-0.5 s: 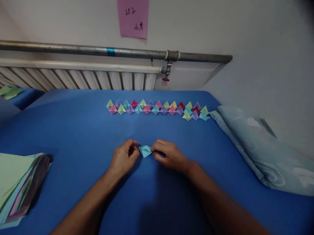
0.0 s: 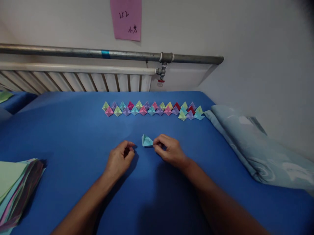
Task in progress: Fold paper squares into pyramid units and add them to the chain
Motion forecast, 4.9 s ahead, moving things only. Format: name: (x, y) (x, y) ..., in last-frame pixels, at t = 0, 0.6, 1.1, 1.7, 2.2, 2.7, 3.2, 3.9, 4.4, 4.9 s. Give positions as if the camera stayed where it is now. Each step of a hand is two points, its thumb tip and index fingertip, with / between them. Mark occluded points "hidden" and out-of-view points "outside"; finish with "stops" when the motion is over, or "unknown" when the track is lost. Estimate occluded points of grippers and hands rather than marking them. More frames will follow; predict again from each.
light blue origami unit: (147, 142) (144, 147) (143, 156) (146, 158) (146, 158) (147, 158) (146, 156) stops
left hand: (134, 148)/(136, 146) (137, 153)/(141, 151) (135, 159)/(143, 160) (142, 166)/(146, 165) (142, 166)/(145, 165) (139, 167)/(147, 160) (138, 165)/(146, 158) (141, 165)/(146, 154) (142, 165)/(146, 154) (144, 163)/(146, 154)
right hand: (156, 145)/(154, 148) (153, 149)/(148, 147) (152, 155)/(146, 158) (150, 162)/(148, 165) (152, 163)/(148, 165) (153, 161)/(147, 160) (155, 161)/(146, 159) (154, 160)/(146, 156) stops

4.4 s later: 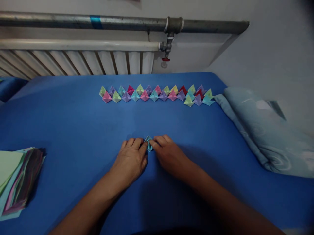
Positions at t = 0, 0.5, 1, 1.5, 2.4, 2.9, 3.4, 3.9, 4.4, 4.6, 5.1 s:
light blue origami unit: (149, 144) (148, 143) (148, 144) (165, 124) (181, 100) stops
left hand: (144, 153)/(148, 143) (146, 152)/(148, 142) (138, 148)/(146, 143) (141, 146)/(146, 144) (144, 146)/(146, 141) (144, 148)/(146, 142) stops
right hand: (156, 148)/(148, 143) (156, 149)/(148, 145) (157, 147)/(151, 146) (167, 131)/(164, 133) (184, 103)/(180, 104) (195, 107)/(192, 109) (184, 104)/(183, 102) (185, 104)/(181, 104) (188, 108)/(186, 110) (188, 106)/(187, 107) (182, 104)/(180, 100)

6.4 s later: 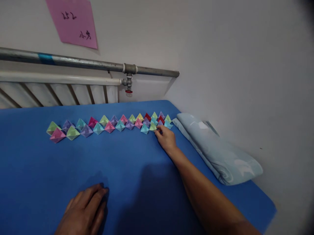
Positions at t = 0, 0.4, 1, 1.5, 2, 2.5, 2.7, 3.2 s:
left hand: (104, 206)/(108, 190) (104, 206)/(108, 190) (105, 205)/(108, 190) (106, 204)/(109, 189) (106, 205)/(109, 190) (105, 201)/(110, 189) (103, 196)/(111, 187) (95, 192)/(104, 188)
right hand: (156, 130)/(155, 128) (155, 130)/(154, 127) (147, 135)/(145, 131) (136, 138)/(137, 135) (138, 136)/(139, 134) (138, 139)/(136, 136) (139, 140)/(136, 136) (134, 162)/(129, 156)

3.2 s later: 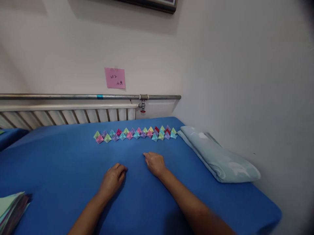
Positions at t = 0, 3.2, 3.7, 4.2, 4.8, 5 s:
pale green paper square: (8, 203) outside outside (10, 189) (135, 207) (136, 199)
left hand: (123, 171)/(127, 171) outside outside outside/(7, 212) (119, 232)/(125, 219) (118, 214)/(121, 207)
right hand: (146, 158)/(143, 155) (137, 167)/(135, 166) unknown

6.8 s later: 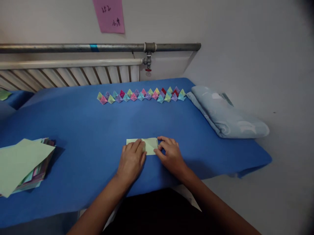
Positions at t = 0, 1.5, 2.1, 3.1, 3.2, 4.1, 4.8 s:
pale green paper square: (146, 145) (138, 146) (139, 147) (140, 149) (140, 150) (139, 148) (139, 147)
left hand: (146, 151)/(146, 143) (141, 158)/(142, 157) (142, 156)/(142, 158) (142, 159)/(142, 158) (142, 160)/(143, 158) (141, 155)/(139, 158) (144, 160)/(154, 153)
right hand: (157, 148)/(159, 152) (157, 151)/(153, 151) (156, 152)/(155, 153) (159, 154)/(158, 155) (160, 154)/(158, 155) (159, 152)/(159, 155) (159, 151)/(160, 154)

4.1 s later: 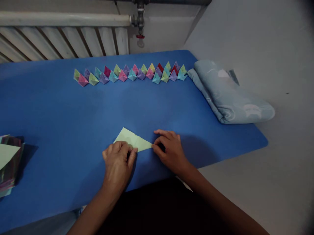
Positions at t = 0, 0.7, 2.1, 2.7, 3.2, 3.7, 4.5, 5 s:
pale green paper square: (132, 140) (132, 140) (141, 161) (141, 161) (141, 160) (139, 155) (139, 152) (139, 152)
left hand: (135, 148)/(133, 151) (138, 154)/(149, 146) (134, 160)/(132, 161) (133, 161)/(139, 161) (136, 173)/(139, 163) (136, 167)/(139, 164) (136, 161)/(138, 160) (135, 159)/(136, 159)
right hand: (155, 144)/(155, 147) (155, 143)/(156, 146) (148, 160)/(145, 137) (144, 152)/(134, 139) (156, 169)/(147, 167) (156, 159)/(152, 160) (158, 157)/(157, 159) (157, 156)/(157, 159)

